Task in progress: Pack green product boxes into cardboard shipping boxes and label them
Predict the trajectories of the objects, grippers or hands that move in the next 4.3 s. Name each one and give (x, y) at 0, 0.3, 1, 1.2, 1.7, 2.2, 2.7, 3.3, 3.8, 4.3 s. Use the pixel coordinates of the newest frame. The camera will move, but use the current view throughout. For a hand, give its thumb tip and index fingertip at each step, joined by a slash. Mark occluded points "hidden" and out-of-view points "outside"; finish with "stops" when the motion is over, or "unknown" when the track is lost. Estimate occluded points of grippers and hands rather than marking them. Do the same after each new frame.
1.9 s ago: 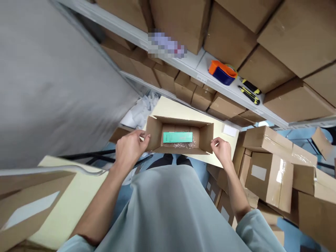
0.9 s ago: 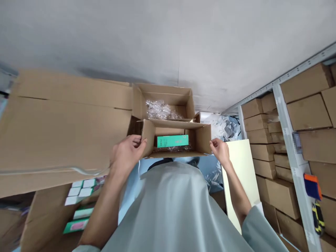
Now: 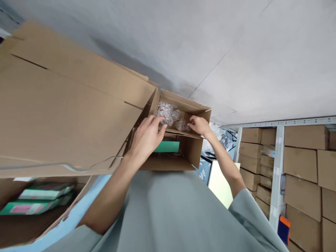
piece of bubble wrap: (182, 125) (179, 125) (196, 131) (194, 138) (168, 149) (165, 152) stops
piece of bubble wrap: (167, 113) (167, 113) (167, 113) (167, 113) (167, 113) (167, 113) (168, 113) (167, 111) (189, 125) (191, 145)
left hand: (164, 125)/(165, 120) (167, 123)/(171, 120) (194, 137)/(193, 128) (190, 140)/(188, 138) (155, 152)/(158, 150) (154, 137)/(160, 130) (163, 120)/(170, 114) (162, 121)/(164, 112) (187, 132)/(189, 124) (186, 148)/(184, 143)
right hand: (189, 126)/(189, 123) (174, 114)/(177, 111) (205, 132)/(205, 140) (209, 141)/(210, 150) (180, 153)/(184, 155) (184, 139)/(184, 141) (174, 113)/(170, 106) (165, 104)/(168, 107) (199, 127)/(200, 131) (199, 157)/(201, 145)

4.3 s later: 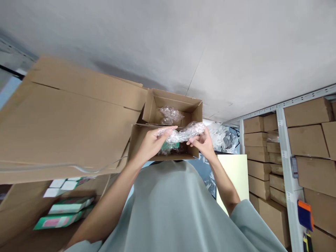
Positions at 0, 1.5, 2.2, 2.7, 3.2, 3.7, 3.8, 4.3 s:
cardboard shipping box: (165, 143) (165, 145) (174, 149) (234, 180) (260, 210) (264, 212) (263, 210) (259, 207)
green product box: (169, 146) (162, 146) (172, 148) (222, 173) (249, 201) (254, 201) stops
piece of bubble wrap: (167, 148) (163, 150) (171, 153) (217, 176) (242, 200) (244, 200) stops
piece of bubble wrap: (185, 133) (173, 143) (180, 142) (225, 170) (245, 197) stops
left hand: (174, 129)/(176, 131) (141, 140)/(135, 128) (148, 145)/(145, 149) (218, 163)/(214, 162) (252, 187)/(247, 183) (256, 193)/(252, 192) (254, 196)/(251, 195) (246, 195)/(250, 185)
right hand: (189, 138)/(193, 130) (191, 145)/(193, 142) (208, 158)/(208, 159) (248, 206)/(245, 207) (260, 236)/(257, 238) (261, 234)/(257, 230) (261, 233)/(257, 228) (260, 236)/(255, 232)

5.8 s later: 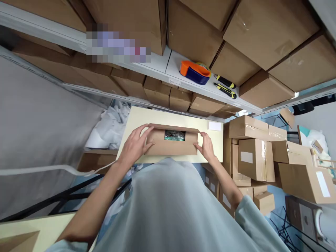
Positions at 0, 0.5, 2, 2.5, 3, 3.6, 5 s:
orange and blue tape dispenser: (195, 72) (195, 72) (192, 68) (190, 68) (179, 114) (167, 140) (173, 158)
left hand: (154, 141)/(155, 129) (151, 138)/(147, 137) (189, 77)/(190, 70) (184, 89)/(186, 83) (175, 128)/(173, 125) (150, 151)/(150, 143) (152, 161)/(159, 159)
right hand: (194, 143)/(197, 133) (194, 140)/(196, 140) (200, 80)/(201, 74) (194, 77)/(195, 70) (175, 125)/(174, 119) (160, 150)/(162, 142) (176, 170)/(179, 163)

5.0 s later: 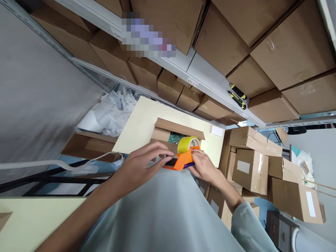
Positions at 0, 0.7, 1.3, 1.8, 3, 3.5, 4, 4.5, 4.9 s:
orange and blue tape dispenser: (183, 156) (179, 163) (200, 145) (189, 139) (183, 140) (183, 142) (187, 140) (216, 144) (223, 148)
left hand: (168, 156)/(173, 155) (163, 158)/(161, 163) (148, 139)/(146, 143) (144, 131)/(144, 135) (158, 130)/(154, 132) (158, 132)/(159, 132) unknown
right hand: (182, 168)/(185, 162) (181, 177)/(187, 171) (203, 152)/(206, 152) (191, 145)/(197, 147) (183, 147)/(189, 149) (182, 148)/(189, 150) (183, 145)/(189, 148) (217, 149)/(218, 152) (224, 152)/(224, 155)

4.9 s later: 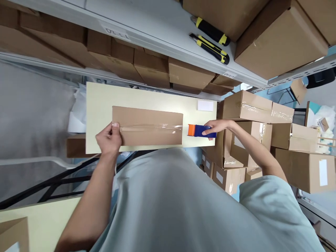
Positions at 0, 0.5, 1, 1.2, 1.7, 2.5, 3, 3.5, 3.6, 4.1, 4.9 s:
cardboard shipping box: (148, 127) (146, 127) (147, 127) (147, 127) (140, 130) (140, 130) (140, 130) (149, 127) stops
orange and blue tape dispenser: (202, 131) (204, 130) (199, 131) (199, 129) (204, 114) (152, 3) (153, 7) stops
left hand: (117, 125)/(121, 128) (117, 125)/(120, 129) (119, 125)/(121, 129) (118, 125)/(122, 128) (183, 129)/(193, 118) (126, 50)/(124, 19) (102, 122)/(91, 107) (137, 125)/(120, 119) (126, 123)/(126, 121) (151, 128)/(142, 111) (114, 125)/(120, 119)
right hand: (202, 137)/(208, 138) (205, 136)/(209, 135) (193, 138)/(202, 138) (193, 136)/(197, 135) (201, 122)/(206, 117) (151, 10)/(151, 0) (178, 99)/(182, 82) (169, 124)/(185, 118) (175, 122)/(181, 116) (154, 126)/(167, 114) (181, 127)/(184, 122)

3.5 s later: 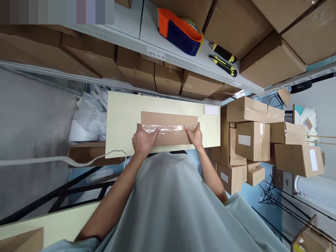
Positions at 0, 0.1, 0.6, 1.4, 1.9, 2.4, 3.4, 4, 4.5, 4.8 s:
cardboard shipping box: (169, 129) (169, 129) (169, 131) (169, 131) (170, 120) (170, 127) (163, 123) stops
left hand: (160, 127)/(143, 123) (151, 126)/(147, 125) (174, 129)/(165, 115) (144, 127)/(144, 123) (135, 130)/(140, 130) (145, 133)/(149, 132) (207, 117)/(205, 111) (206, 121)/(206, 116) (207, 122)/(206, 117) (210, 117)/(207, 114)
right hand: (185, 126)/(197, 120) (192, 124)/(194, 119) (175, 128)/(184, 117) (196, 128)/(196, 124) (195, 134)/(194, 128) (195, 134)/(191, 132) (215, 117)/(217, 113) (214, 114)/(213, 113) (216, 112)/(213, 113) (216, 112)/(213, 112)

